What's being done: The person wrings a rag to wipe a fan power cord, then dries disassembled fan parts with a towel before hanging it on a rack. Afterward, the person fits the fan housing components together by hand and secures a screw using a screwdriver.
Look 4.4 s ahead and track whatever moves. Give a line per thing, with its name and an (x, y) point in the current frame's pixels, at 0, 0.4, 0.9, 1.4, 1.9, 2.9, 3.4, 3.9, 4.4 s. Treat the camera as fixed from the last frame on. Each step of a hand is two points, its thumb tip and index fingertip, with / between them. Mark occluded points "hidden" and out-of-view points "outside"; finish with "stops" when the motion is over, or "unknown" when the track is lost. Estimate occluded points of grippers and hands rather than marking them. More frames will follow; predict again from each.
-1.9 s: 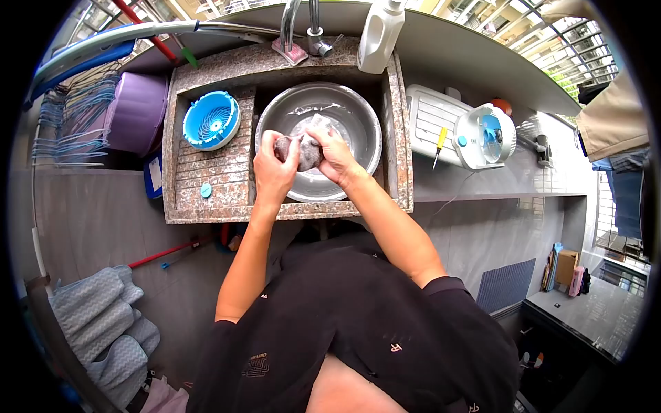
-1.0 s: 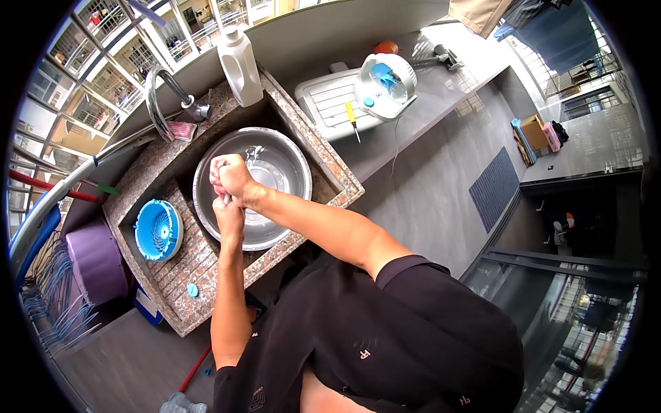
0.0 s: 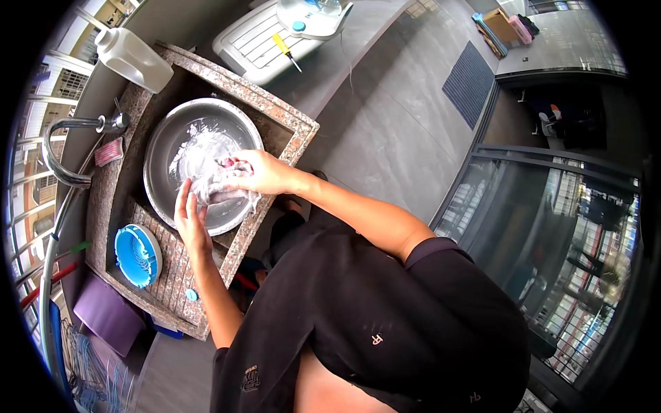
grey and pink rag: (222, 182) (341, 142) (411, 89) (401, 46) (362, 18) (357, 2) (358, 9) (364, 15) (409, 20)
white power cord: (351, 74) (351, 74) (351, 74) (351, 74) (347, 37) (374, 23) (378, 28) (349, 15) (371, 17)
left hand: (192, 193)/(186, 180) (340, 116)/(338, 96) (394, 69)/(390, 64) (362, 65)/(348, 68) (370, 39)/(373, 45) (391, 28)/(396, 33) (388, 28)/(391, 31) (340, 9)/(343, 8) (335, 3)/(335, 9)
right hand: (227, 186)/(225, 165) (343, 116)/(325, 117) (417, 79)/(402, 80) (398, 48)/(390, 47) (358, 21)/(358, 24) (352, 2)/(354, 6) (353, 9)/(357, 15) (357, 10)/(353, 17) (409, 26)/(400, 19)

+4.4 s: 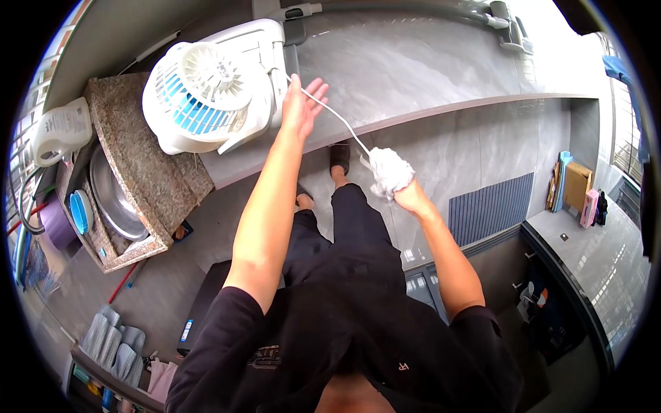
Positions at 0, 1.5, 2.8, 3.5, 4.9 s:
grey and pink rag: (389, 170) (396, 195) (357, 217) (353, 201) (361, 217)
white power cord: (344, 122) (350, 128) (324, 124) (322, 105) (327, 112)
left hand: (293, 77)/(305, 77) (327, 78)/(333, 84) (313, 76)/(334, 78) (319, 84)/(328, 102) (356, 135)/(384, 150)
right hand: (375, 181)/(374, 159) (391, 192)/(382, 190) (351, 212)/(345, 210) (340, 200)/(336, 185) (365, 202)/(353, 193)

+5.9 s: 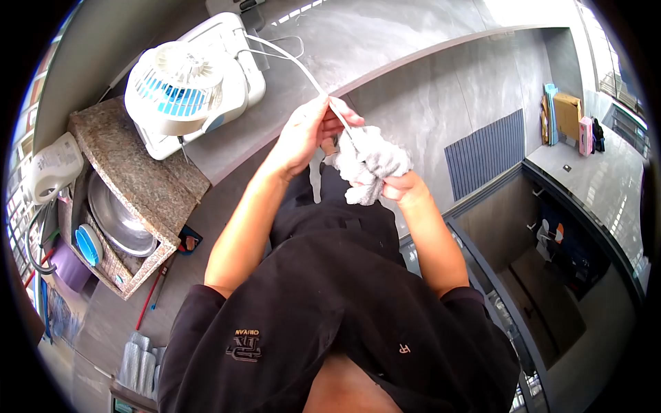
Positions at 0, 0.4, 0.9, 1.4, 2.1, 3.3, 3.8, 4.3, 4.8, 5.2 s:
grey and pink rag: (370, 162) (361, 142) (357, 109) (395, 125) (394, 130) (232, 113) (151, 85) (208, 104) (264, 127) (242, 146)
white desk fan with blue blades: (181, 88) (181, 88) (181, 88) (181, 88) (181, 88) (179, 85) (198, 89) (223, 84) (199, 80) (194, 77)
white power cord: (310, 77) (289, 42) outside outside outside outside stops
left hand: (323, 94)/(345, 112) (322, 80)/(328, 99) (309, 23)/(324, 38) (331, 31)/(335, 39) (345, 38)/(337, 34) (171, 110)/(165, 109) (173, 106)/(157, 114) (175, 104)/(159, 107) (178, 104)/(154, 111) (195, 195)/(204, 159)
right hand: (372, 155)/(352, 150) (347, 131)/(342, 128) (365, 100)/(346, 87) (413, 121)/(398, 106) (412, 127)/(400, 113) (231, 108)/(226, 109) (140, 82)/(133, 75) (213, 44)/(208, 49) (254, 114)/(236, 114) (243, 124)/(211, 134)

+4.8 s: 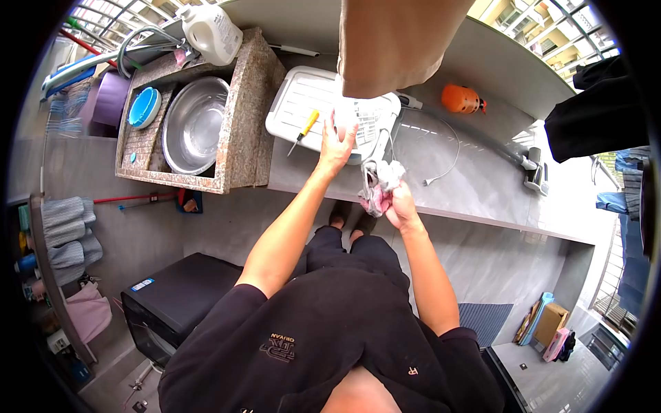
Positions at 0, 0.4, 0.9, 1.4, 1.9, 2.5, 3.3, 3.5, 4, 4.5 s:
grey and pink rag: (380, 187) (375, 185) (307, 197) (164, 169) (126, 170) (134, 174) stops
light pink towel: (88, 313) (88, 313) (88, 313) (88, 313) (88, 313) (88, 313) (85, 311) (78, 321) (87, 282) (129, 273)
left hand: (355, 124)/(328, 108) (336, 180)/(344, 168) (293, 187)/(306, 181) (155, 174)/(157, 165) (127, 173)/(124, 176) (83, 258)/(85, 263) (80, 325)/(82, 325) (80, 346)/(81, 347) (71, 297)/(69, 291) (96, 296)/(89, 288)
right hand: (388, 175)/(377, 166) (396, 176)/(375, 163) (337, 211)/(325, 199) (208, 186)/(205, 182) (196, 181)/(194, 181) (141, 201)/(143, 200) (112, 246)/(115, 245) (115, 247)/(117, 246) (84, 275)/(84, 271) (150, 276)/(143, 253)

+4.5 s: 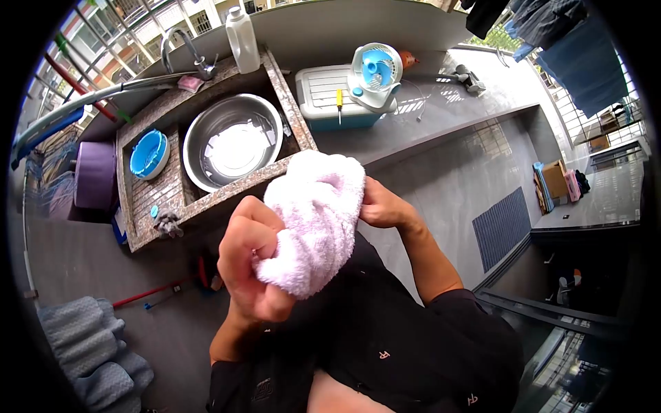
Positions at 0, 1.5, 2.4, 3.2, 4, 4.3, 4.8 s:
white desk fan with blue blades: (374, 74) (375, 71) (375, 70) (377, 71) (378, 72) (379, 66) (378, 60)
light pink towel: (313, 219) (415, 49) (382, 69) (399, 82) (395, 93) (395, 80) (415, 67)
left hand: (298, 262)/(271, 253) (373, 64)/(352, 72) (378, 73)/(364, 66) (375, 73)/(366, 73) (375, 69)/(367, 72) (376, 71)/(369, 72) (362, 69)/(355, 71)
right hand: (344, 206)/(324, 176) (429, 38)/(419, 35) (364, 46)/(362, 51) (399, 76)/(395, 74) (383, 79)/(376, 82) (399, 65)/(388, 68) (437, 57)/(421, 56)

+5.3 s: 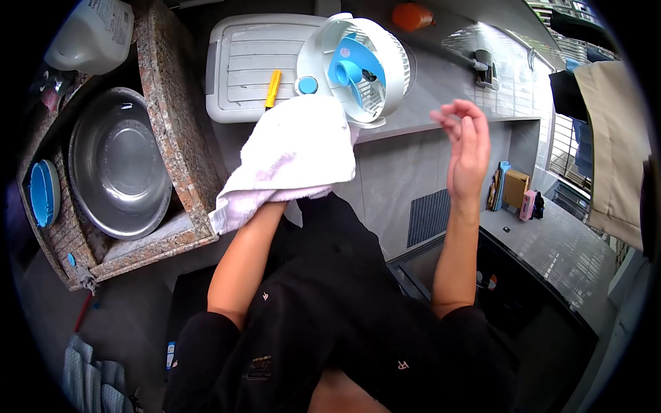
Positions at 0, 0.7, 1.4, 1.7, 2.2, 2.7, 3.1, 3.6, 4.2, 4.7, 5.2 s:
light pink towel: (291, 157) (352, 141) (354, 117) (354, 120) (348, 127) (338, 145) (336, 98) (348, 97) (335, 63) (318, 81) (322, 81)
left hand: (304, 142)/(300, 121) (363, 125)/(359, 111) (362, 132)/(359, 114) (352, 124)/(346, 103) (365, 108)/(364, 92) (302, 144)/(317, 134) (371, 76)/(354, 60) (367, 98)/(354, 81) (315, 51)/(322, 41) (301, 68)/(313, 62) (312, 73)/(316, 68)
right hand: (450, 124)/(443, 109) (378, 64)/(399, 44) (393, 64)/(401, 49) (389, 64)/(400, 46) (373, 67)/(393, 46) (389, 67)/(400, 49) (390, 67)/(400, 49) (391, 68)/(399, 50) (395, 68)/(400, 52) (395, 68)/(399, 53) (389, 66)/(400, 50)

